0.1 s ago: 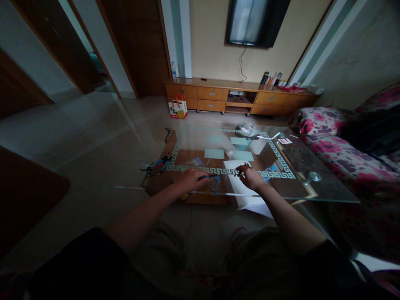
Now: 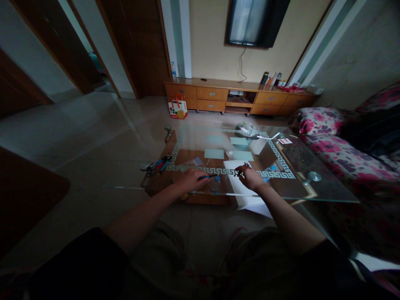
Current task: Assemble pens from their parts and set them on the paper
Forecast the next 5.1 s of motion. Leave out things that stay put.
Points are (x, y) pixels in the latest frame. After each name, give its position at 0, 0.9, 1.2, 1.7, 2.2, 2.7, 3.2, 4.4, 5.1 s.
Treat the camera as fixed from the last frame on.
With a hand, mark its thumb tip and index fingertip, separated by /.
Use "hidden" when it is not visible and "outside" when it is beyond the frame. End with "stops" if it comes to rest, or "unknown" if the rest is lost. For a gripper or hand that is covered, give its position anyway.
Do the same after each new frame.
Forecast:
right hand: (242, 176)/(236, 171) (241, 176)/(236, 172) (241, 177)/(236, 172) (242, 178)/(236, 171) (225, 176)/(222, 172) (220, 181)/(220, 184) (219, 182)/(220, 185) (223, 178)/(221, 178) (223, 181)/(221, 176)

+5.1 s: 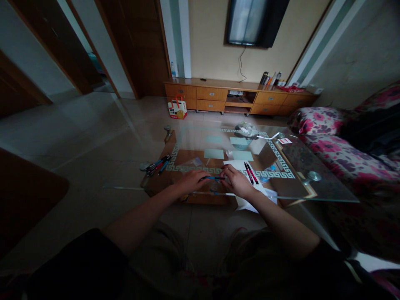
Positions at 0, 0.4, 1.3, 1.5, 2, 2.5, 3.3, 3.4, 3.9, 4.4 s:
black pen grip section: (219, 178) (219, 176) (221, 171) (222, 170) (229, 166) (234, 170) stops
right hand: (223, 181)/(221, 176) (222, 178)/(222, 177) (225, 171)/(225, 169) (226, 170)/(226, 168) (234, 165)/(234, 162) (238, 169)/(236, 166) (236, 172)/(232, 168) (236, 173)/(232, 168) (235, 171)/(234, 162) (222, 180)/(216, 168)

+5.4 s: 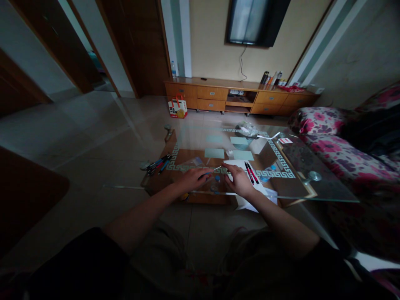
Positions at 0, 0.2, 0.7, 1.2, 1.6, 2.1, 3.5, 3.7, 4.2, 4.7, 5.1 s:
thin pen refill: (216, 168) (216, 168) (216, 168) (217, 169) (217, 169) (217, 169) (216, 168) (220, 165) (225, 169) (222, 170) hidden
right hand: (227, 176)/(223, 164) (230, 172)/(227, 165) (232, 171)/(229, 164) (232, 172)/(231, 167) (230, 175)/(229, 172) (231, 175)/(229, 171) (223, 178)/(218, 163) (221, 180)/(216, 165) (225, 174)/(227, 162) (225, 178)/(222, 168) (226, 180)/(220, 174)

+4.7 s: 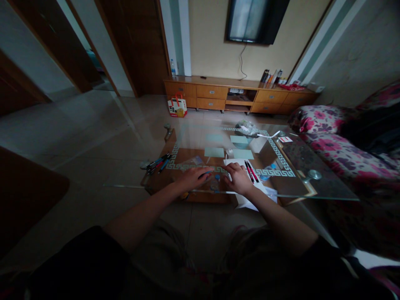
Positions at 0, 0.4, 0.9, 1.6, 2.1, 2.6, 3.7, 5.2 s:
blue pen barrel: (205, 174) (206, 173) (206, 173) (206, 171) (209, 176) (211, 177) (203, 174) (214, 174)
thin pen refill: (222, 169) hidden hidden (216, 167) (216, 182) (216, 184) (212, 178) hidden
right hand: (225, 177)/(222, 167) (226, 179)/(220, 173) (229, 178)/(222, 176) (222, 170)/(219, 168) (219, 177)/(215, 175) (219, 180)/(215, 176) (216, 175)/(218, 176) (221, 175)/(218, 175)

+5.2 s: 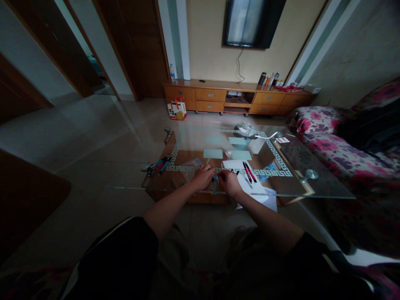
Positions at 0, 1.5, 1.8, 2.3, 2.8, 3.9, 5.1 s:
left hand: (214, 174)/(217, 169) (208, 179)/(206, 167) (209, 178)/(206, 166) (211, 179)/(215, 174) (211, 179)/(212, 177) (210, 178)/(212, 171) (216, 181)/(218, 180)
right hand: (221, 177)/(217, 176) (220, 193)/(224, 196) (218, 184)/(223, 188) (222, 179)/(218, 176) (221, 181)/(219, 180) (225, 172)/(224, 171) (222, 173)/(220, 173)

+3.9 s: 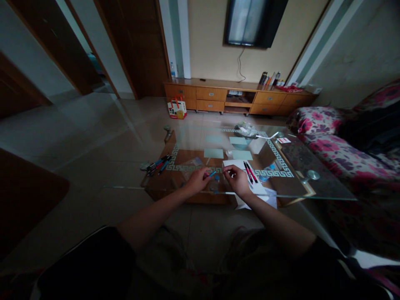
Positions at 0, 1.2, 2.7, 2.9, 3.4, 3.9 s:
thin pen refill: (223, 169) (220, 174) (222, 178) stops
left hand: (210, 178)/(212, 171) (216, 181)/(218, 180) (215, 177)/(215, 176) stops
right hand: (225, 172)/(224, 171) (222, 173)/(220, 172) (225, 183)/(224, 182) (225, 182)/(224, 179) (224, 183)/(224, 182) (226, 185)/(227, 184)

